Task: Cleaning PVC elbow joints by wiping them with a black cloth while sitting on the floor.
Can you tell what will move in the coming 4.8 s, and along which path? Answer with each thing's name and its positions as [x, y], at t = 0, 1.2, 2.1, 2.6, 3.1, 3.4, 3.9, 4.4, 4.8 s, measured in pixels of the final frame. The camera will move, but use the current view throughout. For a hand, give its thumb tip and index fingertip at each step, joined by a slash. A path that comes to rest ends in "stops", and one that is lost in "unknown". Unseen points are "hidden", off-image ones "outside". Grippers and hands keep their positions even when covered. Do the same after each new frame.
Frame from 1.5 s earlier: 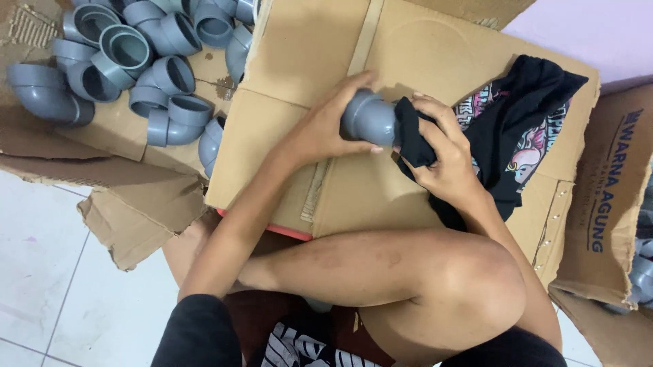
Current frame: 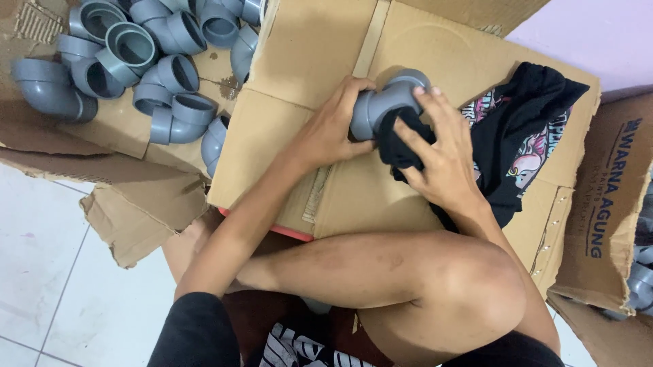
gray PVC elbow joint: [388, 103] [403, 125] [396, 128] [402, 122] [397, 112] [391, 109] [386, 102] [383, 99] [390, 108]
left hand: [378, 143]/[376, 87] [372, 149]/[408, 110] [386, 167]/[396, 101] [382, 163]/[385, 106] [391, 162]/[389, 80] [388, 161]/[383, 78] [394, 148]/[374, 73] [391, 145]/[371, 76] [392, 155]/[384, 84]
right hand: [392, 151]/[396, 125] [431, 131]/[433, 116] [413, 143]/[417, 95] [438, 121]/[456, 81] [423, 130]/[431, 88] [415, 139]/[422, 95] [411, 139]/[413, 101] [395, 151]/[414, 132] [412, 144]/[416, 100]

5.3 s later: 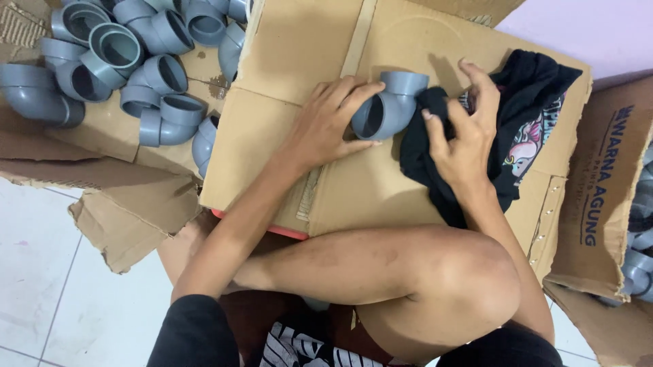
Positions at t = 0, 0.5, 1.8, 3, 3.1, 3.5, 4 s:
left hand: [380, 145]/[381, 87] [380, 144]/[396, 92] [386, 160]/[366, 99] [384, 150]/[379, 89] [384, 150]/[378, 87] [379, 148]/[374, 85] [381, 140]/[369, 80]
right hand: [432, 106]/[440, 112] [418, 129]/[420, 84] [412, 121]/[427, 79] [407, 123]/[405, 106] [401, 129]/[408, 111] [396, 136]/[399, 104] [415, 125]/[417, 92]

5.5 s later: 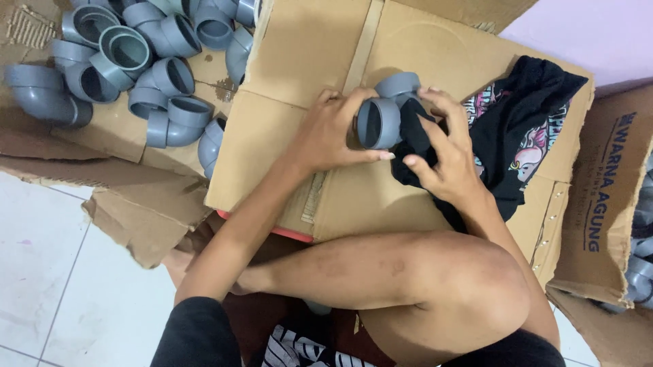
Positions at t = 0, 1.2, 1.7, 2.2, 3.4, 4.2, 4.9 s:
black printed T-shirt cloth: [493, 136] [496, 135] [493, 135] [493, 136] [514, 135] [510, 138] [509, 141]
left hand: [392, 160]/[381, 95] [390, 159]/[382, 95] [388, 144]/[368, 87] [386, 143]/[367, 88] [390, 158]/[374, 95] [384, 152]/[363, 100] [379, 145]/[360, 96]
right hand: [402, 158]/[407, 117] [437, 130]/[424, 106] [423, 149]/[412, 113] [416, 145]/[411, 111] [423, 129]/[421, 102] [421, 134]/[418, 107] [409, 157]/[403, 117]

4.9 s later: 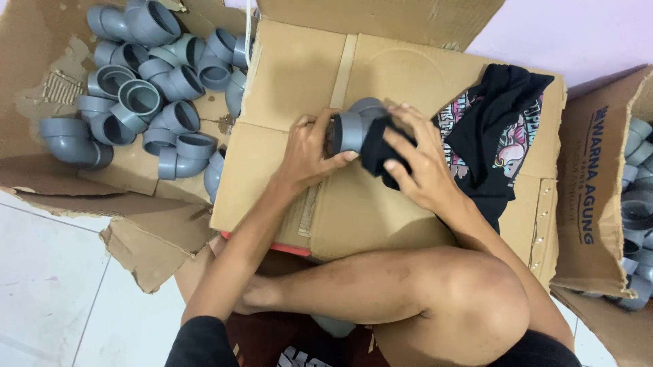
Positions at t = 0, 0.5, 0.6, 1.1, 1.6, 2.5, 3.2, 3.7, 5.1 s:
left hand: [360, 157]/[342, 116] [364, 164]/[343, 115] [363, 162]/[343, 115] [359, 159]/[344, 113] [357, 160]/[342, 115] [358, 154]/[343, 112] [355, 148]/[341, 111] [357, 151]/[340, 113] [365, 147]/[334, 146]
right hand: [386, 164]/[379, 130] [402, 146]/[394, 123] [396, 158]/[392, 132] [379, 184]/[374, 140] [374, 172]/[393, 128] [370, 185]/[373, 145] [381, 163]/[386, 128] [382, 163]/[388, 126] [387, 153]/[388, 126]

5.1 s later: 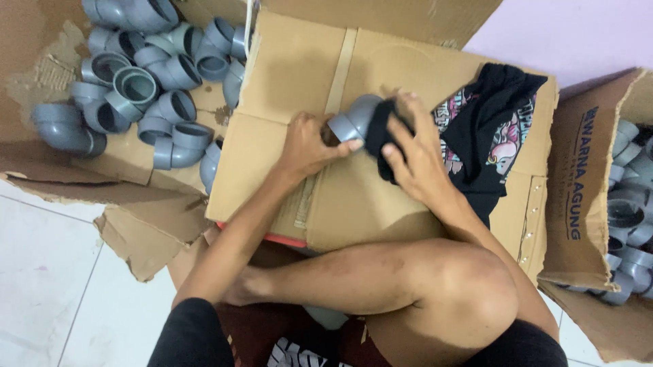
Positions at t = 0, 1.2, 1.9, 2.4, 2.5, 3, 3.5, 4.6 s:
gray PVC elbow joint: [356, 118] [366, 135] [353, 118] [355, 120] [357, 122] [357, 122] [356, 127] [362, 131]
black printed T-shirt cloth: [465, 138] [469, 133] [470, 132] [470, 131] [470, 132] [473, 131] stops
left hand: [362, 141]/[331, 140] [359, 152]/[358, 106] [365, 149]/[328, 112] [366, 152]/[327, 115] [366, 154]/[331, 115] [368, 151]/[335, 110] [361, 160]/[330, 119] [366, 162]/[348, 111]
right hand: [384, 147]/[385, 121] [374, 152]/[391, 111] [370, 146]/[380, 115] [369, 156]/[379, 131] [365, 158]/[371, 138] [372, 157]/[381, 133] [366, 165]/[366, 144] [373, 177]/[371, 154]

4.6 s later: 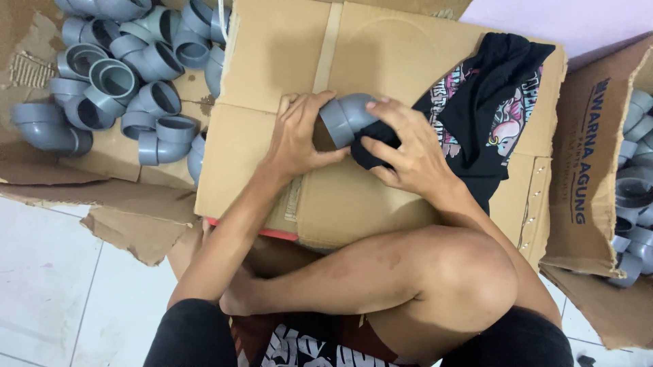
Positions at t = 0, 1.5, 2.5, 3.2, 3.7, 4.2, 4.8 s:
gray PVC elbow joint: [349, 116] [341, 114] [344, 112] [346, 111] [332, 104] stops
left hand: [355, 149]/[334, 95] [358, 156]/[323, 105] [353, 142]/[318, 99] [358, 145]/[322, 96] [344, 127]/[304, 98] [335, 111]/[297, 104] [341, 125]/[302, 97]
right hand: [361, 167]/[360, 141] [349, 167]/[352, 118] [370, 138]/[387, 107] [369, 147]/[378, 119] [366, 146]/[367, 108] [368, 136]/[367, 102] [359, 147]/[355, 110]

